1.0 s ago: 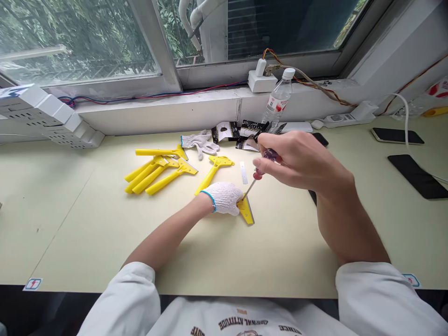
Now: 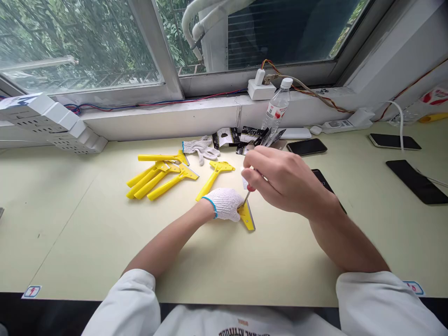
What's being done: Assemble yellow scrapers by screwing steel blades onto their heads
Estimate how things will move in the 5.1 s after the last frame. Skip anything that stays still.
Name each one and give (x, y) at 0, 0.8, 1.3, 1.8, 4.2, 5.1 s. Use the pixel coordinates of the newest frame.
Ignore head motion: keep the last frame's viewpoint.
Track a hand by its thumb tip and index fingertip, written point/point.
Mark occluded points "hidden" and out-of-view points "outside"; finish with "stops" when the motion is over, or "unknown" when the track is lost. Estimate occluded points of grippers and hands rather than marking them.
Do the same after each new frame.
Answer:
right hand: (243, 171)/(253, 178) (252, 175)/(247, 179) (257, 169)/(263, 175) (254, 179)/(262, 181) (244, 174)/(240, 177) (248, 172)/(262, 174)

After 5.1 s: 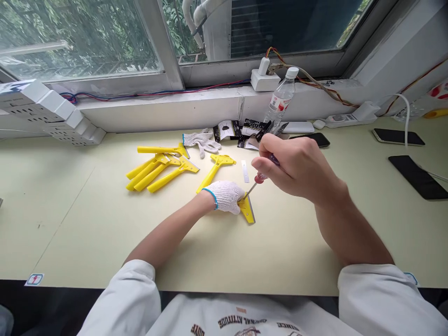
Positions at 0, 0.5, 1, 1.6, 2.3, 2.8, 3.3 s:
screwdriver with red and purple handle: (259, 178) (263, 175) (259, 180) (272, 175) (257, 170) (254, 172) (254, 173)
yellow scraper with steel blade: (243, 206) (242, 206) (238, 205) (232, 204) stops
right hand: (250, 163)/(263, 166) (262, 169)/(262, 165) (269, 183)/(259, 170) (273, 169)/(270, 158) (259, 166)/(259, 157) stops

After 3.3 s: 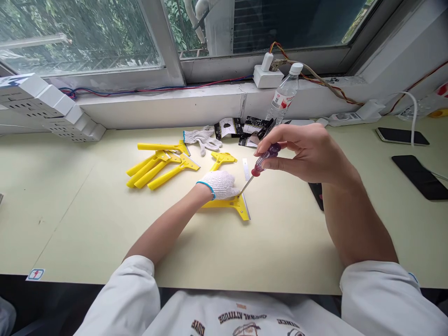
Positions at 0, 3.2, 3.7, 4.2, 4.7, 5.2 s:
screwdriver with red and purple handle: (256, 171) (264, 182) (261, 178) (276, 179) (280, 189) (284, 192)
yellow scraper with steel blade: (232, 203) (231, 204) (231, 204) (233, 204) (238, 201) (238, 194)
left hand: (239, 190)/(229, 189) (241, 191)/(235, 193) (239, 192)/(232, 193) (230, 202)/(225, 197) (231, 207)/(229, 201) (231, 199)/(228, 194)
right hand: (259, 165)/(260, 157) (257, 170)/(269, 170) (269, 174)/(267, 167) (272, 165)/(274, 162) (271, 166)/(275, 164) (258, 166)/(263, 166)

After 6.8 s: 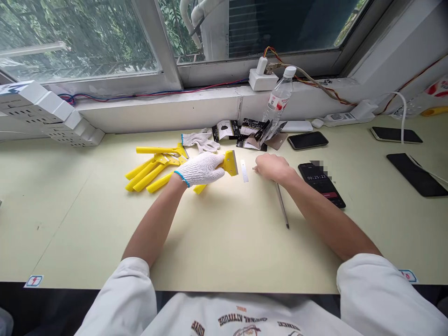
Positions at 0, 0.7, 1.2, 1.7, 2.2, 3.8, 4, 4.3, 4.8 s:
left hand: (219, 172)/(216, 174) (222, 170)/(220, 175) (221, 172)/(223, 176) (222, 167)/(223, 170) (222, 163)/(223, 167) unknown
right hand: (257, 169)/(260, 170) (232, 179)/(230, 180) (241, 172)/(234, 178) (234, 178)/(234, 179) (232, 172)/(230, 170) (236, 166)/(239, 158) (237, 165)/(240, 157) (240, 167)/(232, 159) (240, 164)/(240, 159)

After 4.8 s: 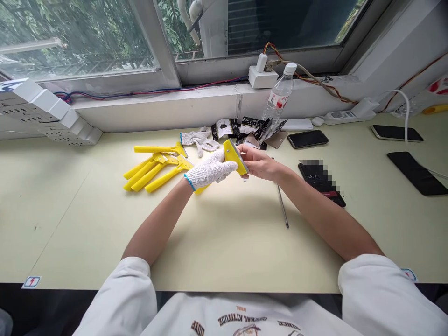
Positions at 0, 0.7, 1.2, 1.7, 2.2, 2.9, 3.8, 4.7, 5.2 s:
screwdriver with red and purple handle: (280, 191) (280, 191) (280, 191) (285, 188) hidden hidden (262, 175) (249, 178) (252, 178)
yellow scraper with steel blade: (232, 158) (238, 187) (234, 196) (239, 192) (241, 200) (237, 196) stops
right hand: (240, 163)/(239, 158) (262, 162)/(259, 156) (261, 161)/(260, 158) (272, 171)/(279, 169) (271, 134)/(275, 138) (264, 138)/(266, 141) (260, 156)/(277, 171) (257, 170)/(255, 172) (261, 163)/(267, 168)

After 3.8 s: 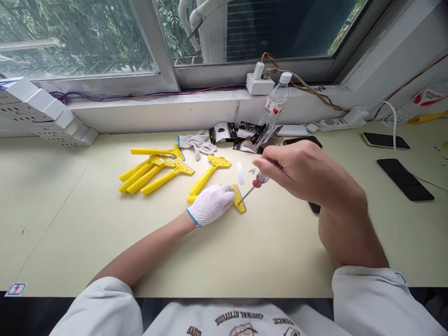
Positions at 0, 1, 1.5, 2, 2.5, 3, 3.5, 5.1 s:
screwdriver with red and purple handle: hidden hidden hidden (245, 185) (251, 192) (252, 193) (249, 189) (251, 187)
right hand: (257, 161)/(274, 176) (254, 174)/(252, 176) (258, 167)/(264, 173) (252, 178)/(257, 177) (255, 194)/(254, 189) (275, 189)/(268, 204) (264, 184)/(262, 188) (254, 175)/(248, 170)

